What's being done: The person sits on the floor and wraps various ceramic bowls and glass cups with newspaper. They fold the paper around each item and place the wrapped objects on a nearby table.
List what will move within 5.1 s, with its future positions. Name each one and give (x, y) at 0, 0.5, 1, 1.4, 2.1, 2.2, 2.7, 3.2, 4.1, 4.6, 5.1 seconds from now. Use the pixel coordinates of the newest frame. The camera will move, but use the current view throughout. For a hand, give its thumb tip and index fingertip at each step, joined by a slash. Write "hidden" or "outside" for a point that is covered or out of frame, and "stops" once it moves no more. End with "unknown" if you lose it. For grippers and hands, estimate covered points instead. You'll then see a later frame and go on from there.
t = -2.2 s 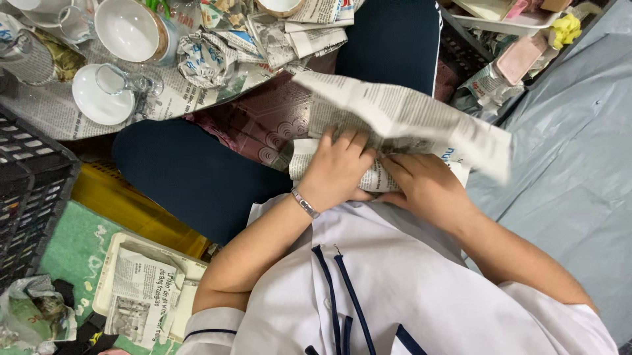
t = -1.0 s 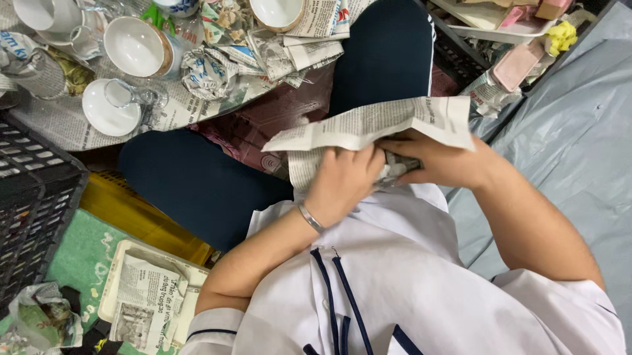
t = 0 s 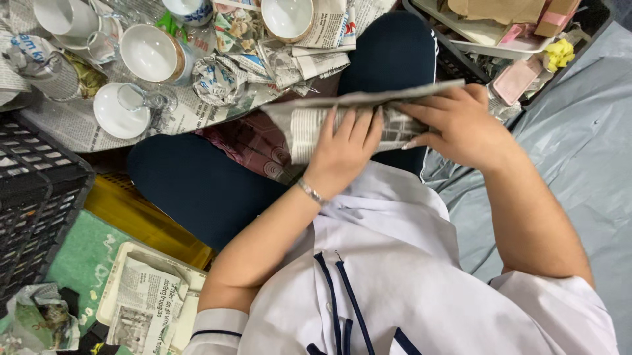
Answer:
newspaper sheet wrapped around a glass cup: (383, 120) (383, 99) (382, 152) (394, 139) (364, 90) (365, 85) (327, 87) (336, 188) (258, 139) (277, 149) (287, 160)
left hand: (370, 139)/(379, 109) (373, 134)/(378, 72) (387, 182)/(405, 144) (387, 163)/(397, 118) (375, 163)/(360, 121) (378, 161)/(359, 116) (371, 175)/(342, 118) (317, 200)/(293, 146) (300, 173)/(268, 132) (308, 181)/(283, 135) (311, 191)/(292, 140)
right hand: (414, 143)/(403, 105) (400, 133)/(401, 89) (421, 186)/(421, 137) (389, 176)/(413, 121) (395, 134)/(419, 79) (393, 131)/(424, 75) (345, 161)/(367, 114) (331, 209)/(314, 180) (274, 167)/(260, 144) (275, 171)/(263, 123) (292, 169)/(271, 144)

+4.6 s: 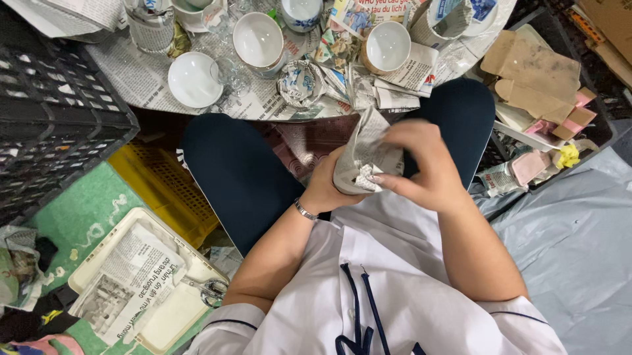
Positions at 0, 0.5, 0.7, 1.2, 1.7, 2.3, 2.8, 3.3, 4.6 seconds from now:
newspaper sheet wrapped around a glass cup: (362, 160) (365, 172) (368, 175) (362, 168) (367, 151) (365, 149) (368, 168) (370, 158) (383, 132)
left hand: (366, 196)/(358, 147) (364, 206)/(362, 155) (365, 207)/(365, 157) (369, 193)/(352, 146) (366, 172)/(343, 134) (366, 176)/(342, 137) (363, 190)/(355, 147) (369, 189)/(361, 143) (430, 170)/(451, 151)
right hand: (372, 180)/(386, 135) (383, 182)/(381, 155) (381, 187)/(389, 169) (367, 201)/(367, 175) (351, 192)/(380, 145) (369, 158)/(387, 159) (367, 201)/(391, 189) (365, 167)/(384, 162) (404, 180)/(442, 133)

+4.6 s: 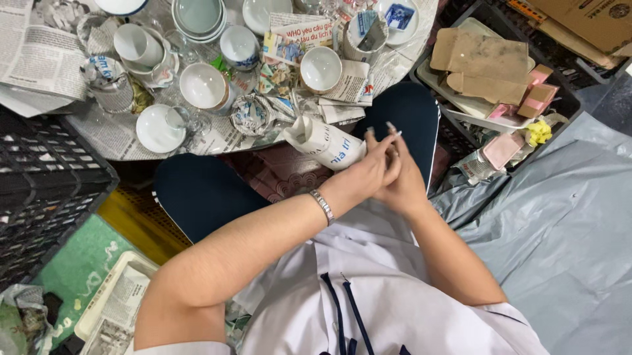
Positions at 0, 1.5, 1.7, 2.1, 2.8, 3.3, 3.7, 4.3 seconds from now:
newspaper sheet wrapped around a glass cup: (331, 145) (392, 187) (392, 184) (389, 189) (385, 182) (389, 182) (395, 181) (396, 176)
left hand: (380, 172)/(393, 150) (407, 197)/(403, 172) (408, 193)/(403, 169) (408, 191)/(404, 167) (400, 184)/(390, 153) (400, 180)/(386, 154) (403, 181)/(389, 156) (404, 177)/(392, 152)
right hand: (362, 185)/(383, 135) (400, 197)/(368, 158) (401, 199)/(370, 170) (400, 193)/(367, 172) (395, 215)/(378, 169) (370, 176)/(381, 162) (375, 180)/(417, 158) (390, 176)/(399, 153)

